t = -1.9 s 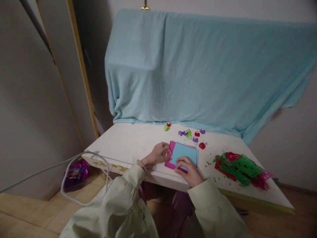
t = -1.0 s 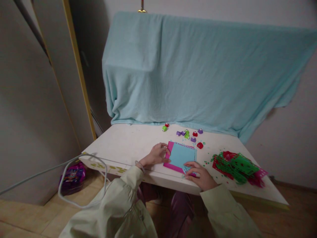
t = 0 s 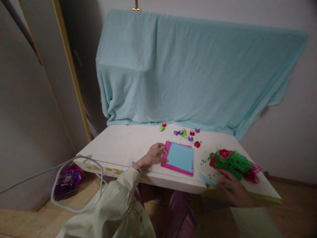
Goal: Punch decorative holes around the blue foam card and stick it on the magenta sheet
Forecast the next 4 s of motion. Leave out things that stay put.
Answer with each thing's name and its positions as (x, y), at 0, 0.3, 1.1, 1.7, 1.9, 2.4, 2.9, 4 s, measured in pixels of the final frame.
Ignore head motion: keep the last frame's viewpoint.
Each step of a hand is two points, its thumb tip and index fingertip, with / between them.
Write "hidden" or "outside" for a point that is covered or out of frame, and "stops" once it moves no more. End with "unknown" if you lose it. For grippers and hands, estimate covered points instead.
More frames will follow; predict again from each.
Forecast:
light blue foam card: (180, 157) (180, 157) (180, 156) (180, 155) (180, 155) (180, 155) (192, 158) (203, 201)
light blue punched strip: (208, 180) (241, 166) hidden hidden hidden hidden hidden hidden
left hand: (167, 162)/(167, 155) (167, 162)/(167, 155) (167, 162)/(167, 155) (166, 162)/(167, 155) (166, 161)/(167, 154) (168, 161)/(170, 151) (181, 167)/(187, 160) (200, 173)/(197, 170)
right hand: (219, 183)/(219, 186) (247, 166)/(244, 162) (186, 170)/(186, 170) (186, 169)/(185, 172) (186, 169)/(185, 173) (187, 171)/(187, 174) (195, 175)/(193, 167) (206, 173)/(205, 174)

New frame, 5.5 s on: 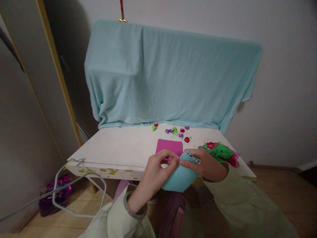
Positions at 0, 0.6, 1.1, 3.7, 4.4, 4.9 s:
light blue foam card: (181, 175) (186, 187) (188, 188) (187, 187) (199, 190) (198, 190)
left hand: (178, 159)/(180, 162) (178, 165)/(182, 169) (175, 166)/(180, 169) (175, 165)/(177, 166) (188, 169)/(195, 171) (188, 170)/(193, 172)

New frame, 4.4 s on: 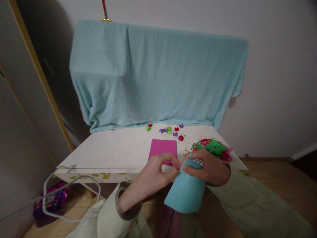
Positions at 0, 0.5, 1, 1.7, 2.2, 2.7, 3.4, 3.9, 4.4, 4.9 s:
light blue foam card: (186, 189) (186, 189) (189, 184) (192, 181) (182, 179) (179, 181) (184, 189) (184, 190) (182, 188) (187, 183)
left hand: (176, 168)/(182, 170) (176, 169)/(181, 171) (171, 151)/(173, 152) (193, 164)/(190, 165) (174, 159)/(175, 162) (174, 163)/(175, 164) (171, 169)/(177, 169) (171, 170)/(176, 168) (174, 167)/(176, 168) (173, 154)/(172, 155)

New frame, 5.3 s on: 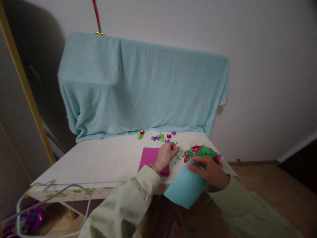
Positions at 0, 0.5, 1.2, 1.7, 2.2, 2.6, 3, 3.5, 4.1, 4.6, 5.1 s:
light blue foam card: (187, 186) (187, 167) (148, 160) stops
left hand: (177, 148)/(177, 151) (180, 154)/(179, 156) (144, 171)/(145, 173) (144, 168)/(145, 170) (144, 167)/(146, 168) (144, 167)/(146, 168) (144, 168)/(147, 169) (146, 173)/(152, 170) (145, 174)/(152, 170) (144, 176)/(151, 169) (138, 179)/(147, 169)
right hand: (189, 165)/(196, 171) (188, 157)/(188, 155) (163, 167)/(157, 165) (159, 165)/(159, 167) (159, 164)/(161, 166) (159, 164)/(161, 166) (159, 164)/(161, 166) (160, 164)/(161, 166) (160, 164)/(161, 166) (157, 174)/(150, 169) (165, 174)/(159, 168)

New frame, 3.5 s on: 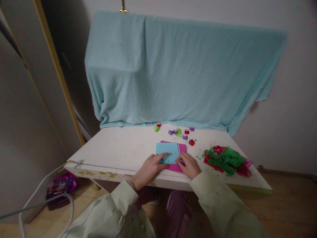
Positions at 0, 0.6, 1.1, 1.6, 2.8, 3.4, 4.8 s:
left hand: (165, 168)/(171, 166) (164, 169)/(170, 165) (162, 171)/(170, 165) (157, 173)/(166, 165) (169, 172)/(174, 164) (153, 171)/(160, 164) (149, 172)/(153, 165)
right hand: (178, 160)/(179, 162) (178, 160)/(179, 162) (175, 171)/(168, 164) (184, 172)/(177, 165) (186, 174)/(179, 163) (183, 171)/(179, 164) (190, 176)/(183, 166)

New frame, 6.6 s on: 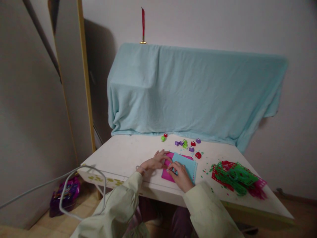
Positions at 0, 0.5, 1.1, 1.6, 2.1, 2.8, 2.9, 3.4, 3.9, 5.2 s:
light blue punched strip: (175, 172) (174, 172) (182, 178) (190, 183) (201, 189) (247, 179) hidden hidden hidden hidden
left hand: (167, 169)/(171, 162) (167, 170)/(172, 162) (168, 170)/(172, 165) (167, 170)/(172, 164) (168, 170)/(172, 165) (167, 170)/(172, 164) (167, 170)/(174, 160) (170, 178)/(182, 169) stops
right hand: (170, 171)/(169, 171) (170, 171)/(169, 171) (182, 187)/(182, 188) (199, 190)/(197, 194) (211, 194)/(210, 196) (254, 180)/(251, 177) (251, 173)/(250, 167) (186, 181)/(185, 178) (185, 179)/(184, 181) (187, 180)/(186, 182)

